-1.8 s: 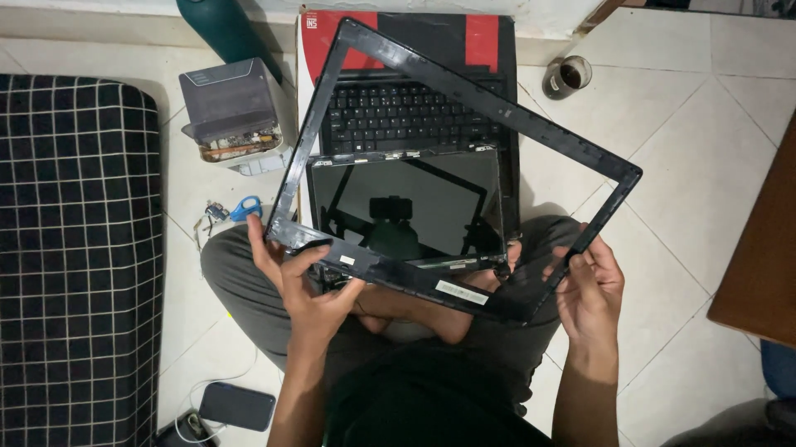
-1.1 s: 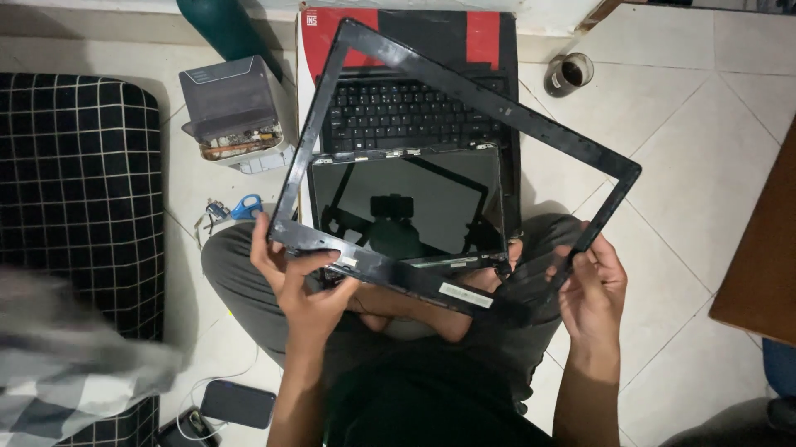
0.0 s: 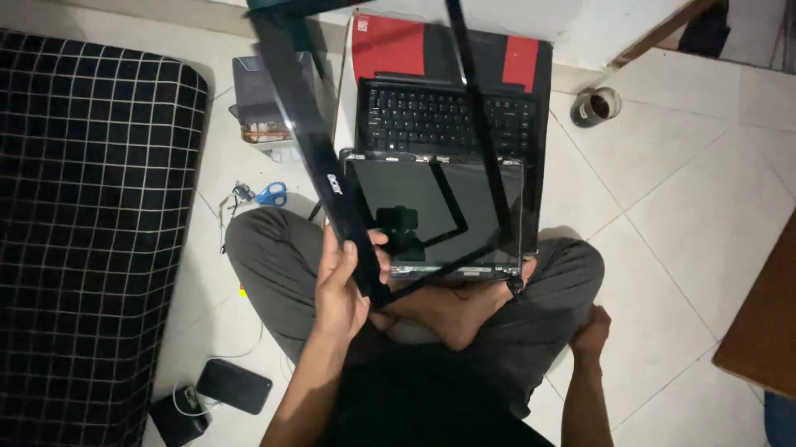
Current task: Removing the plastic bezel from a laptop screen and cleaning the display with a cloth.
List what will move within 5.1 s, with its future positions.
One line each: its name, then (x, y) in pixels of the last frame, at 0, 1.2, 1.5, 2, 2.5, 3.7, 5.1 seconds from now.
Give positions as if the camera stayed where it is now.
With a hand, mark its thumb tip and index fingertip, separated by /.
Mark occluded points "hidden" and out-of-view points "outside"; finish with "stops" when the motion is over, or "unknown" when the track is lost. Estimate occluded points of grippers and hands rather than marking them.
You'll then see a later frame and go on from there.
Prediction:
black plastic laptop screen bezel: (388, 137) (542, 233) (523, 228) (537, 223) (508, 226) (529, 269) (519, 280)
crumpled white cleaning cloth: hidden (501, 207) (482, 216) (472, 250) (444, 292) (528, 230) (484, 245)
left hand: (350, 243)/(353, 217) (430, 293)/(441, 324) (436, 294)/(457, 284) (437, 294)/(452, 258) (426, 307)/(429, 283) (462, 292)/(477, 289) (462, 293)/(482, 273)
right hand: (583, 310)/(578, 319) (497, 223)/(486, 223) (490, 288)/(474, 240) (463, 281)/(464, 267) (437, 314)/(437, 282) (544, 250)/(521, 225) (482, 248)/(483, 236)

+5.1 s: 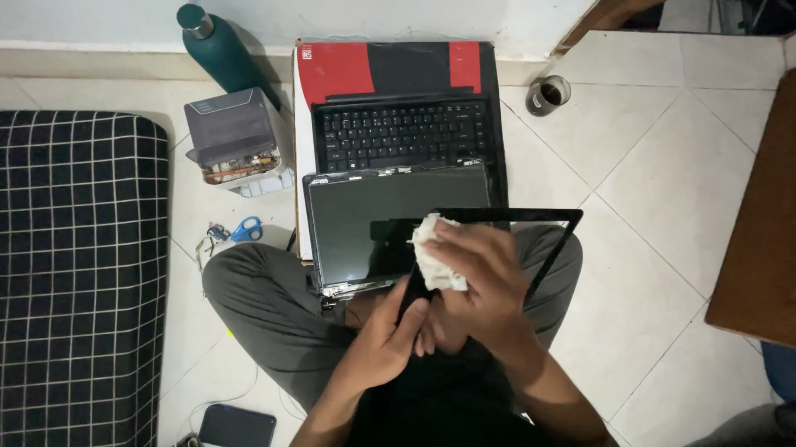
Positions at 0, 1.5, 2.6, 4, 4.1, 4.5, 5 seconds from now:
black plastic laptop screen bezel: (479, 279) (429, 292) (381, 284) (448, 301) (456, 308) (444, 295) (454, 305)
crumpled white cleaning cloth: (437, 252) (482, 249) (520, 243) (505, 247) (476, 258) (469, 257) (461, 271)
left hand: (425, 302)/(444, 278) (354, 312)/(394, 333) (239, 290)/(264, 280) (336, 327)/(365, 264) (368, 305)/(399, 273) (406, 281)/(419, 304) (419, 304)/(426, 332)
right hand: (437, 255)/(431, 245) (463, 299)/(470, 245) (503, 241)/(512, 234) (490, 259)/(491, 238) (463, 275)/(457, 249) (449, 283)/(449, 249) (441, 275)/(452, 265)

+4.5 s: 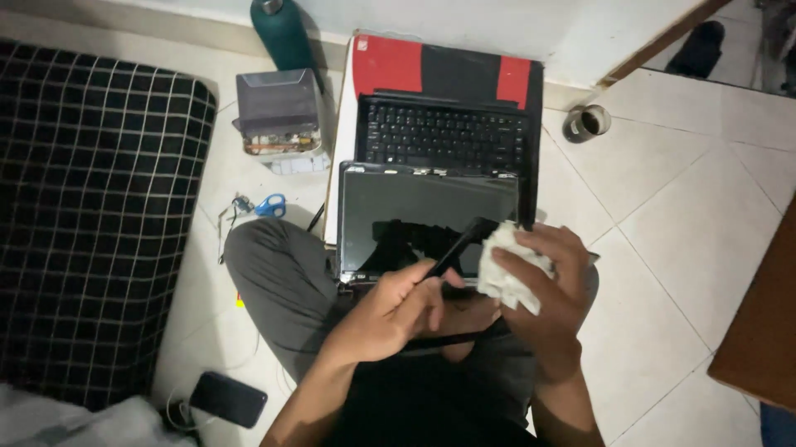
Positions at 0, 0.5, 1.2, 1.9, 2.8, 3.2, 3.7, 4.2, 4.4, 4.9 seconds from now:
black plastic laptop screen bezel: (479, 298) (489, 310) (508, 299) (508, 296) (511, 294) (515, 283) (468, 270) (459, 293) (460, 279) (508, 270)
crumpled white cleaning cloth: (510, 266) (496, 278) (487, 307) (497, 299) (493, 297) (574, 277) (601, 237) (597, 246) (592, 238) (469, 272)
left hand: (444, 278)/(453, 303) (453, 303)/(455, 332) (452, 296)/(465, 316) (457, 298)/(456, 320) (468, 293)/(464, 315) (437, 281)/(453, 301) (350, 281)/(375, 297) (305, 287)/(347, 251) (356, 282)/(372, 260) (393, 281)/(409, 263)
right hand: (486, 287)/(490, 255) (474, 279)/(488, 271) (485, 324)/(477, 294) (475, 292)/(490, 286) (486, 303)/(491, 289) (560, 264)/(578, 262) (595, 234)/(598, 222) (588, 241)/(589, 237) (584, 236)/(587, 224) (476, 258)/(477, 247)

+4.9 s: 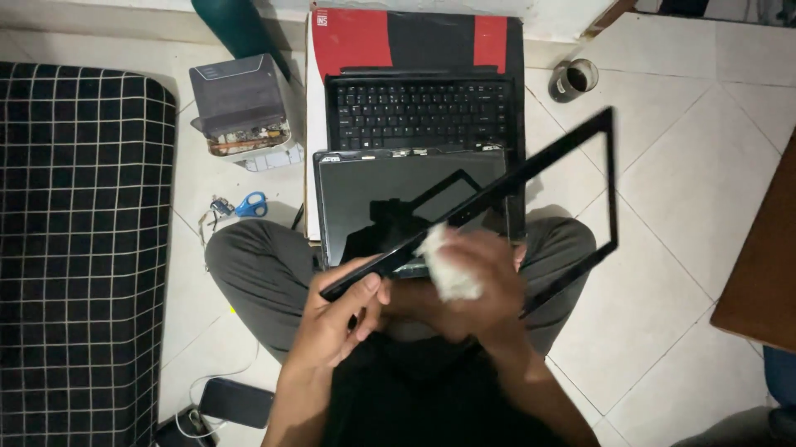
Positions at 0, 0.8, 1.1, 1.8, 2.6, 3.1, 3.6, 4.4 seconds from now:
black plastic laptop screen bezel: (491, 255) (500, 254) (502, 246) (526, 241) (468, 234) (455, 228) (486, 226) (497, 238)
crumpled white cleaning cloth: (449, 263) (438, 287) (436, 287) (464, 302) (453, 272) (434, 271) (486, 217) (494, 254)
left hand: (371, 279)/(388, 257) (394, 283)/(414, 261) (399, 280)/(417, 258) (383, 279)/(402, 251) (399, 294)/(417, 253) (380, 290)/(395, 248) (353, 288)/(367, 253) (410, 257)/(435, 268)
right hand: (455, 248)/(455, 236) (413, 294)/(427, 274) (424, 294)/(429, 275) (446, 311)/(455, 280) (445, 272)/(440, 244) (412, 289)/(423, 246) (480, 220)/(476, 203) (483, 258)/(483, 227)

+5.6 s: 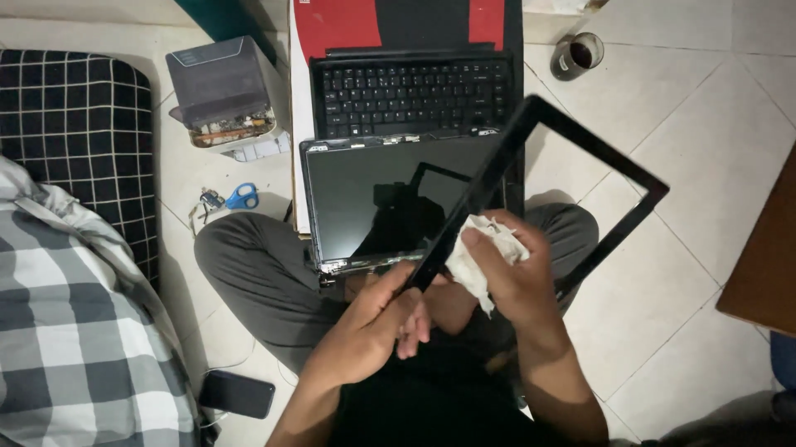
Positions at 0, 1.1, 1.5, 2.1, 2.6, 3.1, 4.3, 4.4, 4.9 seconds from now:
black plastic laptop screen bezel: (522, 255) (492, 281) (469, 260) (443, 251) (420, 269) (431, 274) (437, 273) (438, 272) (428, 278)
crumpled white cleaning cloth: (483, 255) (475, 213) (502, 204) (453, 177) (418, 238) (413, 238) (410, 250) (407, 254) (410, 257)
left hand: (416, 289)/(447, 274) (430, 288)/(441, 311) (384, 271)/(404, 320) (372, 268)/(394, 274) (350, 225)/(377, 214) (382, 252)/(397, 212) (394, 262)/(403, 292) (385, 259)/(405, 215) (388, 259)/(411, 301)
right hand: (468, 233)/(471, 228) (460, 189)/(465, 196) (498, 174)/(501, 183) (431, 156)/(439, 139) (401, 218)/(414, 203) (397, 220)/(394, 211) (402, 238)/(393, 233) (398, 250)/(388, 240) (400, 249)/(378, 241)

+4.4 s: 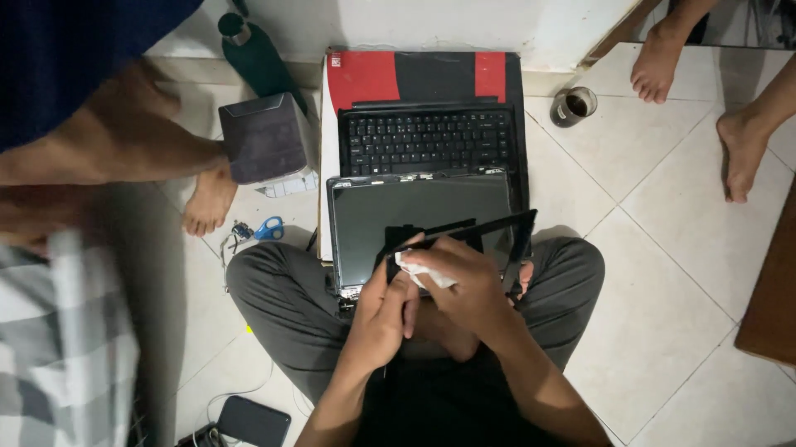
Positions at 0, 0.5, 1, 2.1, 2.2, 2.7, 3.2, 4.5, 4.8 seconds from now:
black plastic laptop screen bezel: (450, 286) (442, 285) (449, 286) (458, 285) (456, 286) (462, 288) (465, 286) (443, 304) (430, 295)
crumpled white cleaning cloth: (423, 269) (426, 270) (438, 262) (435, 265) (443, 258) (435, 265) (435, 274) (506, 248) (503, 252)
left hand: (404, 273)/(421, 236) (407, 269)/(427, 306) (413, 277)/(431, 302) (414, 279)/(441, 294) (414, 280)/(441, 294) (415, 281)/(442, 298) (416, 288)/(444, 290) (382, 270)/(409, 263) (351, 263)/(376, 234)
right hand: (415, 267)/(407, 256) (417, 264)/(398, 255) (426, 250)/(416, 244) (424, 259)/(411, 252) (435, 246)/(420, 241) (426, 251)/(412, 248) (421, 269)/(410, 259) (492, 231)/(497, 227) (492, 237)/(499, 231)

